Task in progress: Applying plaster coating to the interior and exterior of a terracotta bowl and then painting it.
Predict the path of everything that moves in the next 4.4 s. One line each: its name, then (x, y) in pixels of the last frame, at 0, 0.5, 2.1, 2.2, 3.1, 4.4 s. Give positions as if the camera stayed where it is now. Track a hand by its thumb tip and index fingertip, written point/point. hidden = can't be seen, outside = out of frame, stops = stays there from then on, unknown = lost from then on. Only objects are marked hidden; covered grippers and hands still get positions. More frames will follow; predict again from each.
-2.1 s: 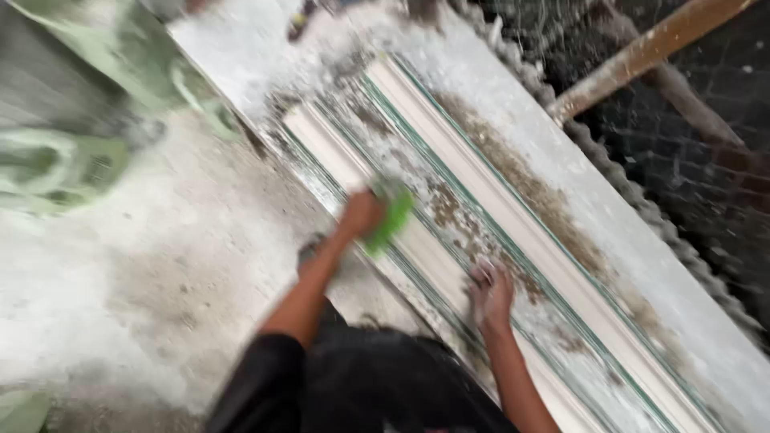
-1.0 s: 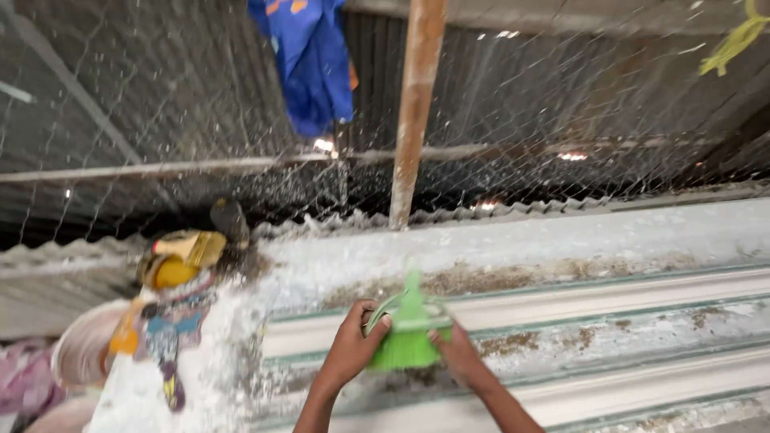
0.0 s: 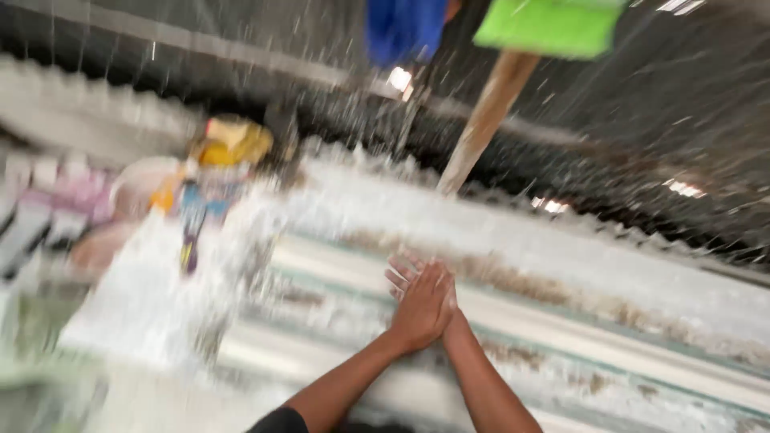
long green-edged plaster cornice mold: (433, 397) (456, 407) (469, 389) (471, 390) (581, 364) (613, 388)
left hand: (446, 293)/(442, 266) (267, 377)/(258, 367) (238, 339)/(225, 351) unknown
right hand: (439, 259)/(406, 254) (490, 418)/(483, 425) (499, 398)/(496, 407) (499, 392)/(501, 408) (654, 393)/(643, 388) (658, 386)/(665, 398)

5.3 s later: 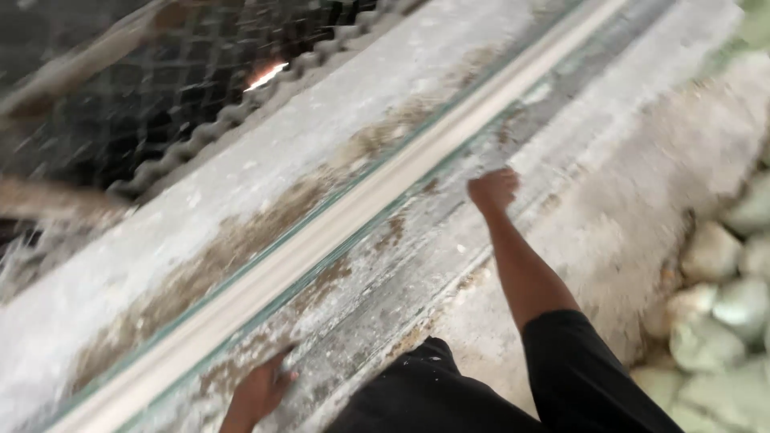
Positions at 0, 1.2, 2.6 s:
long green-edged plaster cornice mold: (463, 241) (483, 224) (483, 224)
long green-edged plaster cornice mold: (355, 210) (378, 232) (352, 183)
left hand: (298, 374)/(297, 343) (120, 398)/(106, 395) (8, 404)/outside
right hand: (477, 180)/(517, 171) (347, 276)/(364, 281) (284, 219)/(316, 225)

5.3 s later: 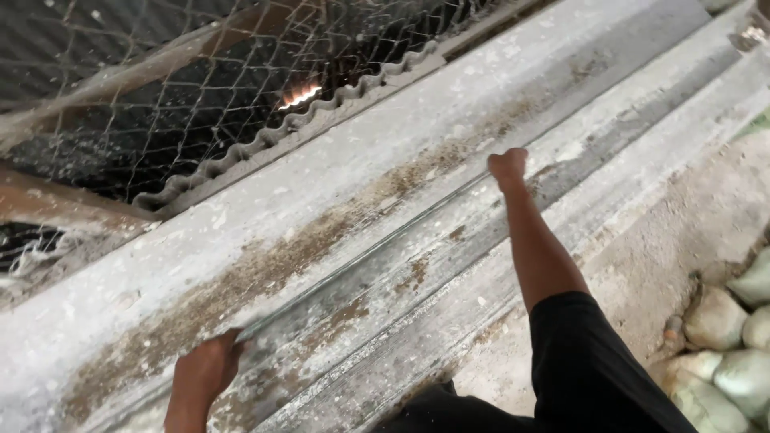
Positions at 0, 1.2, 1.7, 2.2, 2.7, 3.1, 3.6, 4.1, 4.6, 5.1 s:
long green-edged plaster cornice mold: (439, 253) (341, 321) (231, 372) stops
left hand: (244, 347)/(240, 332) (291, 336)/(278, 316) outside outside/(95, 430) outside outside outside outside outside outside

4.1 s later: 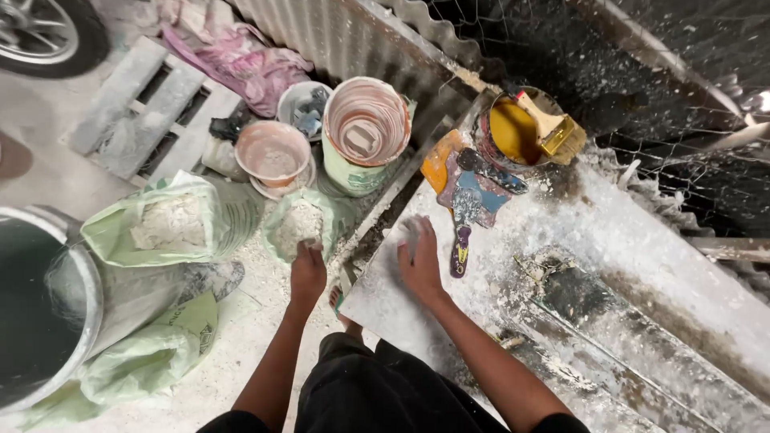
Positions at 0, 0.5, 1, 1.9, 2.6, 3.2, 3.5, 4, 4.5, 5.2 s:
plaster-coated terracotta-colored bowl: (366, 123) (366, 123) (367, 115) (272, 266) (447, 312) (453, 330) (456, 345) (455, 341) (437, 318) (439, 321)
small whitish scoop cup: (361, 136) (361, 136) (361, 136) (361, 136) (413, 251) (412, 268) (433, 268) (535, 234) (529, 261) (529, 261)
left hand: (315, 245)/(321, 248) (368, 227)/(368, 226) (356, 155)/(349, 160) (271, 315)/(263, 305) (412, 346)/(390, 322) (381, 313)/(347, 291) (393, 314)/(358, 289) (389, 315)/(363, 283) (386, 234)/(373, 217) (400, 282)/(368, 240)
right hand: (400, 243)/(404, 222) (391, 229)/(398, 207) (395, 226)/(397, 219) (377, 240)/(372, 234) (430, 321)/(437, 270) (427, 331)/(438, 313) (469, 314)/(471, 298) (541, 260)/(595, 245) (495, 271)/(498, 248) (475, 253)/(468, 225)

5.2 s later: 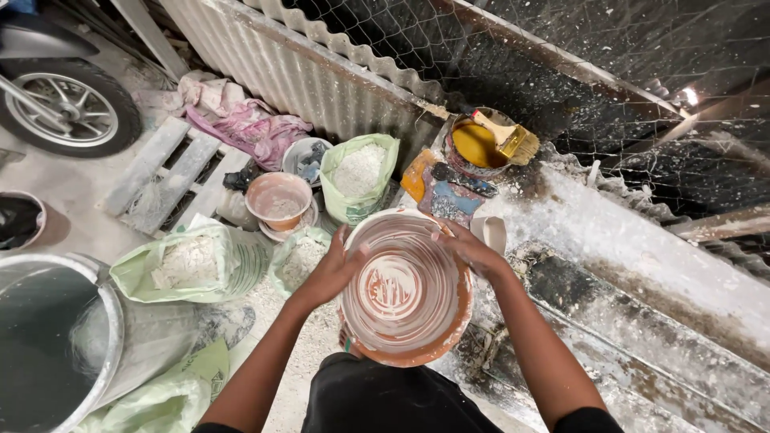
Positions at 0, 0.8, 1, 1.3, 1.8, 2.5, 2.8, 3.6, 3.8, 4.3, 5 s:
plaster-coated terracotta-colored bowl: (404, 287) (409, 314) (409, 318) (404, 321) (405, 321) (404, 308) (402, 308) (400, 308) (397, 308) (455, 290) (467, 277)
purple-handled putty knife: (443, 210) (443, 210) (443, 210) (443, 210) (443, 210) (443, 210) (461, 224) (391, 276) (386, 274) (346, 273) (373, 287)
left hand: (366, 248)/(343, 225) (404, 268)/(407, 237) (402, 286)/(400, 239) (389, 292)/(387, 249) (397, 304)/(402, 253) (368, 254)/(362, 232) (352, 248)/(330, 217) (397, 292)/(394, 285) (391, 296)/(387, 269) (341, 263)/(340, 251) (372, 290)/(347, 272)
right hand: (437, 235)/(433, 217) (417, 245)/(415, 236) (419, 250)/(414, 236) (418, 255)/(423, 240) (417, 262)/(414, 255) (441, 239)/(444, 226) (474, 238)/(475, 220) (468, 259)/(468, 255) (451, 274)/(454, 256) (513, 295)/(517, 277) (517, 274)/(517, 255)

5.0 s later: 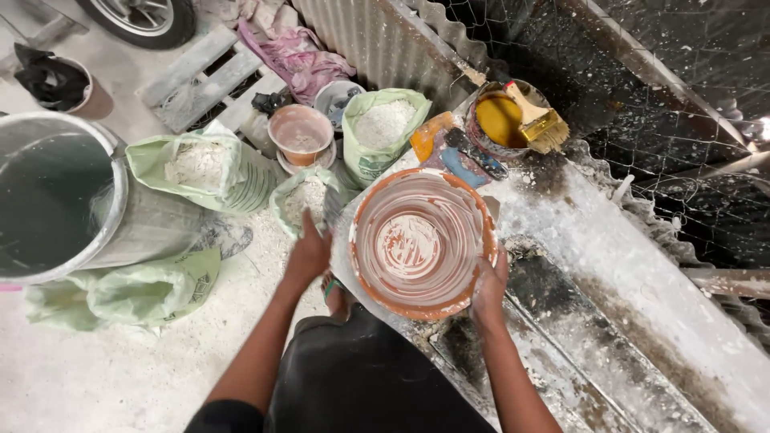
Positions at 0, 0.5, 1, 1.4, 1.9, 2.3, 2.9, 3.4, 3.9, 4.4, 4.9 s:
plaster-coated terracotta-colored bowl: (422, 244) (408, 244) (366, 251) (319, 257) (314, 261) (320, 259) (324, 257) (329, 255) (328, 258) (328, 264) (329, 272)
purple-handled putty knife: (328, 231) (323, 252) (277, 251) (311, 252) (314, 238) (316, 236) (342, 242) (335, 225) (343, 247) (362, 264) (376, 274)
left hand: (331, 235)/(312, 212) (315, 262)/(313, 254) (288, 258)/(287, 242) (323, 249)/(314, 219) (324, 235)/(316, 213) (321, 220)/(320, 204) (347, 236)/(346, 210) (347, 234)/(345, 223) (350, 256)/(357, 229) (364, 270)/(380, 246) (376, 268)/(391, 254)
right hand: (481, 257)/(490, 239) (482, 230)/(470, 216) (427, 203)/(418, 191) (363, 188)/(354, 182) (338, 187)/(336, 182) (331, 185)/(333, 173) (334, 183)/(335, 176) (335, 182)/(335, 172) (335, 183)/(337, 181) (338, 185)/(347, 177) (337, 201)/(332, 192)

